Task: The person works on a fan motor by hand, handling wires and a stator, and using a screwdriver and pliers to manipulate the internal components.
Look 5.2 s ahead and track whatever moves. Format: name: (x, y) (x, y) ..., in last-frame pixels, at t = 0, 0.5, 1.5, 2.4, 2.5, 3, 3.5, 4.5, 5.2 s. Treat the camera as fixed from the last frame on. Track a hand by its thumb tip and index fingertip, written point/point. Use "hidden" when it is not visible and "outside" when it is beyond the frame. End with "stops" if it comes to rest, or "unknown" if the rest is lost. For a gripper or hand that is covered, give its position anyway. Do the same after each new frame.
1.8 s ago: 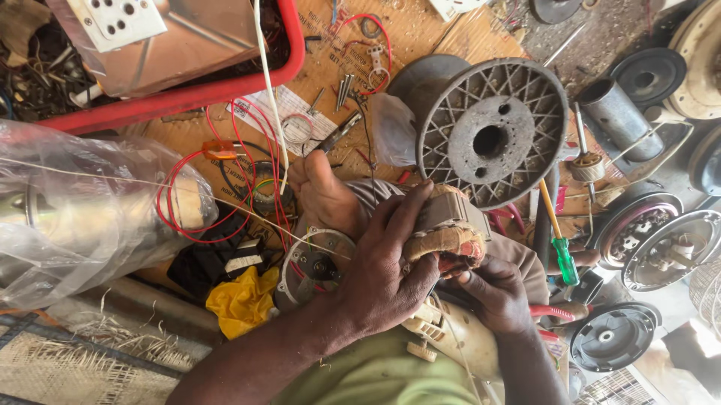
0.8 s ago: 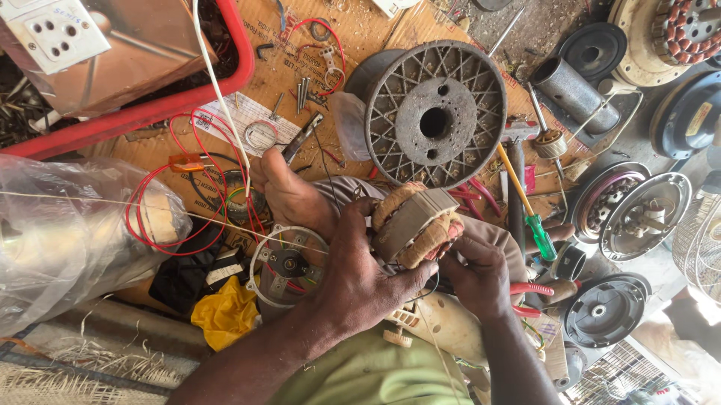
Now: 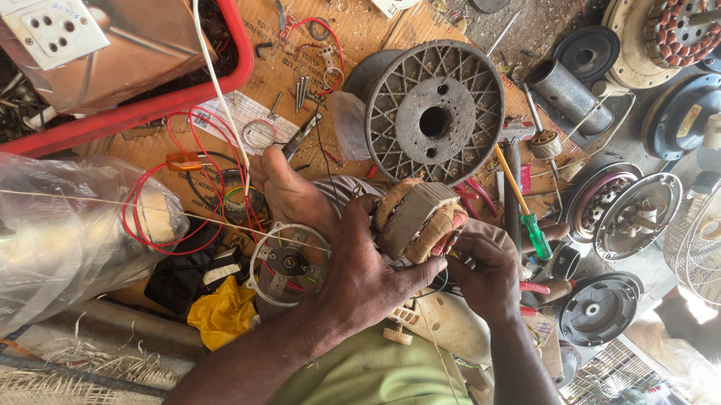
copper-wound fan motor stator: (419, 222) (448, 209) (468, 178) (468, 178) (468, 178) (468, 178) (468, 178) (392, 115) (398, 109)
small yellow-handled screwdriver: hidden hidden (505, 282) (425, 221) (423, 205) (422, 179) (413, 175) (418, 168) (437, 204)
white binding thread: (433, 341) (307, 235) (277, 224) (358, 218) (360, 214) (347, 208) (349, 210) (346, 203) (405, 177)
left hand: (436, 266)/(386, 207) (436, 249)/(414, 176) (439, 281)/(438, 227) (369, 178)/(373, 168) (376, 159)/(381, 146) (353, 137)/(358, 126) (358, 139)/(362, 131) (370, 117)/(370, 98) (392, 78)/(383, 73)
right hand: (446, 256)/(449, 244) (509, 270)/(522, 246) (449, 275)/(453, 269) (414, 191)/(410, 183) (405, 179)/(403, 171) (386, 169)/(383, 162) (379, 165)/(382, 155) (387, 150)/(385, 144) (416, 194)/(398, 183)

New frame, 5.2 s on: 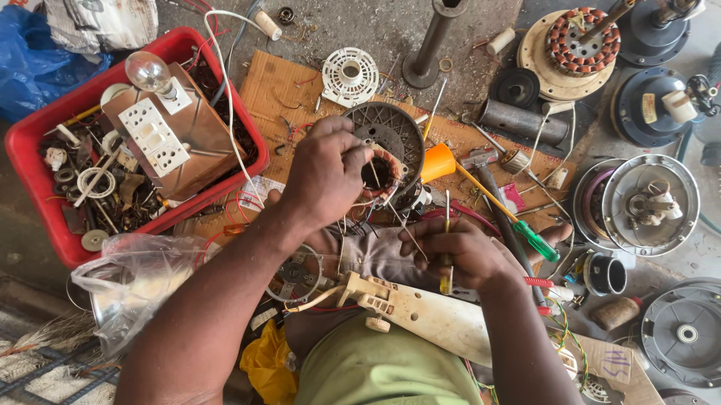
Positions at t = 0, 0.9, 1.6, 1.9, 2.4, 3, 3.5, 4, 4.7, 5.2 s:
small yellow-handled screwdriver: (446, 247) (448, 190) (433, 217) (436, 226) (447, 235) (433, 240) (416, 224) (411, 215) (426, 226) (413, 210)
white binding thread: (403, 225) (383, 192) (392, 195) (367, 191) (405, 201) (369, 191) (360, 198) (363, 196) (374, 185) (379, 184)
left hand: (365, 153)/(360, 153) (380, 184)/(381, 168) (387, 184)/(391, 185) (359, 205)/(359, 182) (376, 221)/(371, 183) (368, 184)/(369, 169) (362, 186)/(360, 173) (364, 185)/(368, 168) (369, 179)/(367, 178) (381, 185)/(372, 178)
right hand: (423, 242)/(408, 236) (408, 196)/(408, 193) (404, 205)/(395, 194) (411, 212)/(403, 206) (431, 207)/(423, 201) (411, 206)/(408, 203) (386, 218)/(387, 212) (380, 209)/(380, 204) (397, 208)/(396, 205) (379, 201)/(381, 193)

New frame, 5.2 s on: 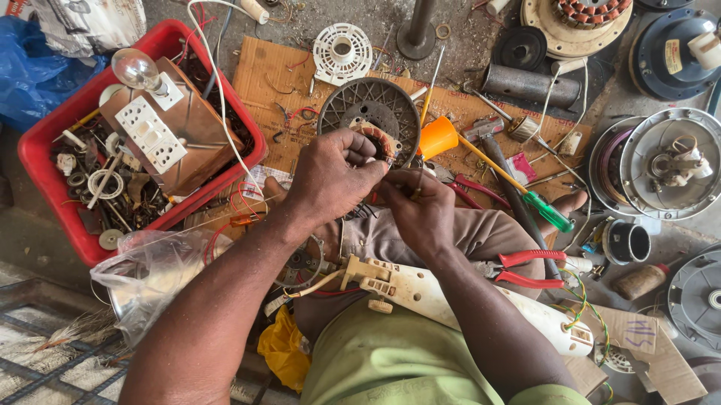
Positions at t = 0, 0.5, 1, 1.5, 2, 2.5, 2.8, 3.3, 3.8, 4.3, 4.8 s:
copper-wound fan motor stator: (373, 147) (372, 153) (372, 153) (372, 153) (372, 153) (372, 153) (380, 146) (371, 151) (377, 146) (375, 150) (362, 163)
small yellow-handled screwdriver: (417, 190) (430, 207) (420, 204) (417, 205) (414, 232) (451, 199) (448, 211) (451, 239) (423, 212) (461, 208) (424, 214)
white binding thread: (380, 165) (378, 170) (359, 167) (381, 166) (377, 185) (381, 167) (401, 170) (370, 159) (392, 182) (400, 178) (389, 196)
left hand: (381, 167)/(371, 160) (374, 142)/(369, 134) (343, 169)/(321, 185) (358, 95)/(362, 116) (339, 107)/(346, 135) (374, 109)/(378, 133) (400, 157)/(389, 149) (327, 126)/(306, 132) (390, 165)/(386, 149) (385, 167)/(381, 167) (382, 185)/(379, 194)
right hand: (382, 184)/(382, 175) (399, 188)/(400, 182) (406, 176)/(395, 169) (417, 171)/(411, 172) (416, 199)/(408, 203) (427, 175)/(429, 167) (416, 196)/(415, 176) (427, 191)/(423, 195) (387, 191)/(383, 189) (435, 184)/(429, 179) (423, 170)/(415, 170)

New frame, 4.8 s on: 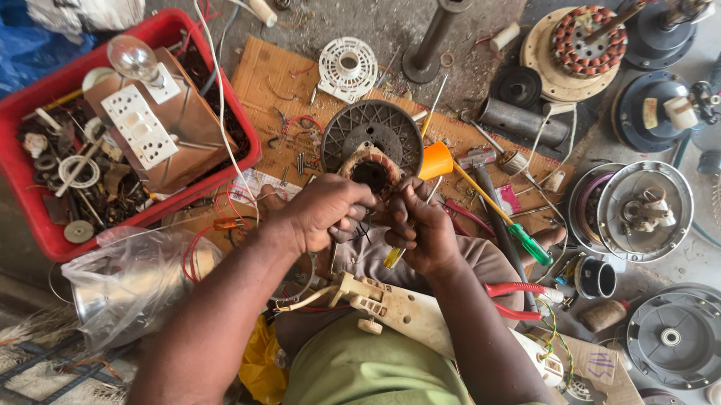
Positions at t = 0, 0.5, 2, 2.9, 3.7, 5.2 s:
small yellow-handled screwdriver: (409, 230) (429, 256) (428, 239) (456, 253) (437, 169) (439, 214)
white binding thread: (377, 209) (386, 240) (394, 206) (393, 248) (403, 177) (393, 185)
left hand: (371, 198)/(368, 206) (376, 224)/(384, 228) (385, 188)/(390, 195) (381, 231)/(392, 239) (402, 188)/(400, 193) (377, 183)/(376, 189)
right hand: (412, 187)/(404, 186) (420, 236)/(411, 236) (430, 203)/(411, 194) (438, 244)/(436, 255) (416, 179)/(415, 168) (419, 192)/(411, 179)

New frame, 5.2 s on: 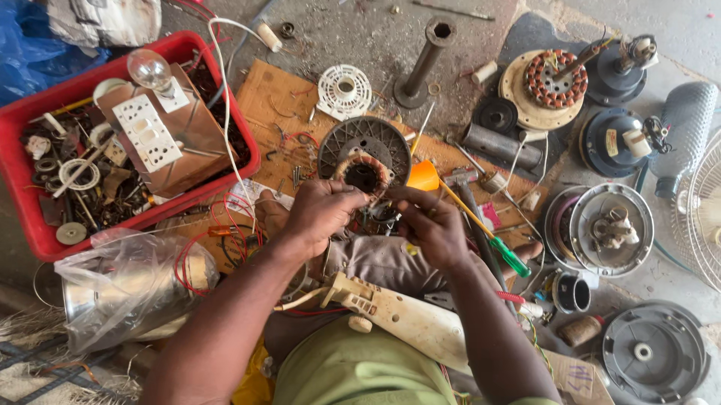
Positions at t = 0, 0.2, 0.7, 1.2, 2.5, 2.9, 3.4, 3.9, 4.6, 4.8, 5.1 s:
small yellow-handled screwdriver: (421, 228) (400, 227) (411, 235) hidden (404, 172) (404, 188) (403, 208) (403, 228) (405, 234) stops
white binding thread: (379, 200) (374, 217) (374, 226) (390, 195) (377, 196) (386, 197) (378, 203) (373, 211) (377, 203) (366, 213) (349, 228)
left hand: (364, 198)/(363, 203) (363, 208)/(359, 210) (363, 213)/(369, 217) (391, 188)/(391, 200) (377, 185)/(377, 173) (375, 197)/(366, 203) (364, 198)/(361, 202) (366, 200)/(360, 203) (373, 191)/(369, 199) (376, 187)/(373, 193) (358, 191)/(360, 193)
right hand: (403, 207)/(396, 196) (401, 195)/(397, 195) (405, 208)/(398, 212) (402, 203)/(398, 194) (382, 180)/(382, 174) (400, 182)/(395, 175) (395, 209)/(394, 199) (401, 191)/(396, 189) (390, 208)/(390, 203) (373, 213)/(372, 211) (350, 177)/(369, 188)

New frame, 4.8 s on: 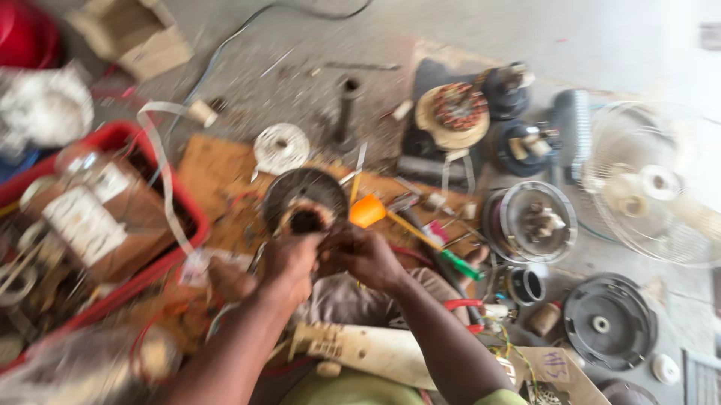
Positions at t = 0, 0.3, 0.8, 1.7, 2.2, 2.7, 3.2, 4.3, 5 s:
copper-wound fan motor stator: (305, 222) (299, 219) (309, 203) stops
red-handled wire cutters: hidden hidden hidden hidden (434, 275) (446, 300) (425, 272) (341, 248) (346, 249)
white binding thread: (318, 255) (304, 274) (280, 307) (284, 229) (299, 224) (309, 225) (315, 224) (322, 224) (323, 224)
left hand: (324, 230)/(322, 236) (308, 236)/(311, 238) (286, 234)/(285, 229) (290, 238)/(291, 234) (299, 231)/(307, 238) (306, 230)/(309, 227) (311, 229)/(314, 226) (316, 228)/(319, 227) (318, 229)/(323, 230)
right hand: (323, 254)/(322, 252) (296, 225)/(318, 232) (322, 229)/(329, 231) (354, 277)/(364, 276) (468, 294)/(468, 287) (467, 305)/(461, 296) (416, 302)/(410, 277) (335, 279)/(334, 270) (339, 286)/(354, 278)

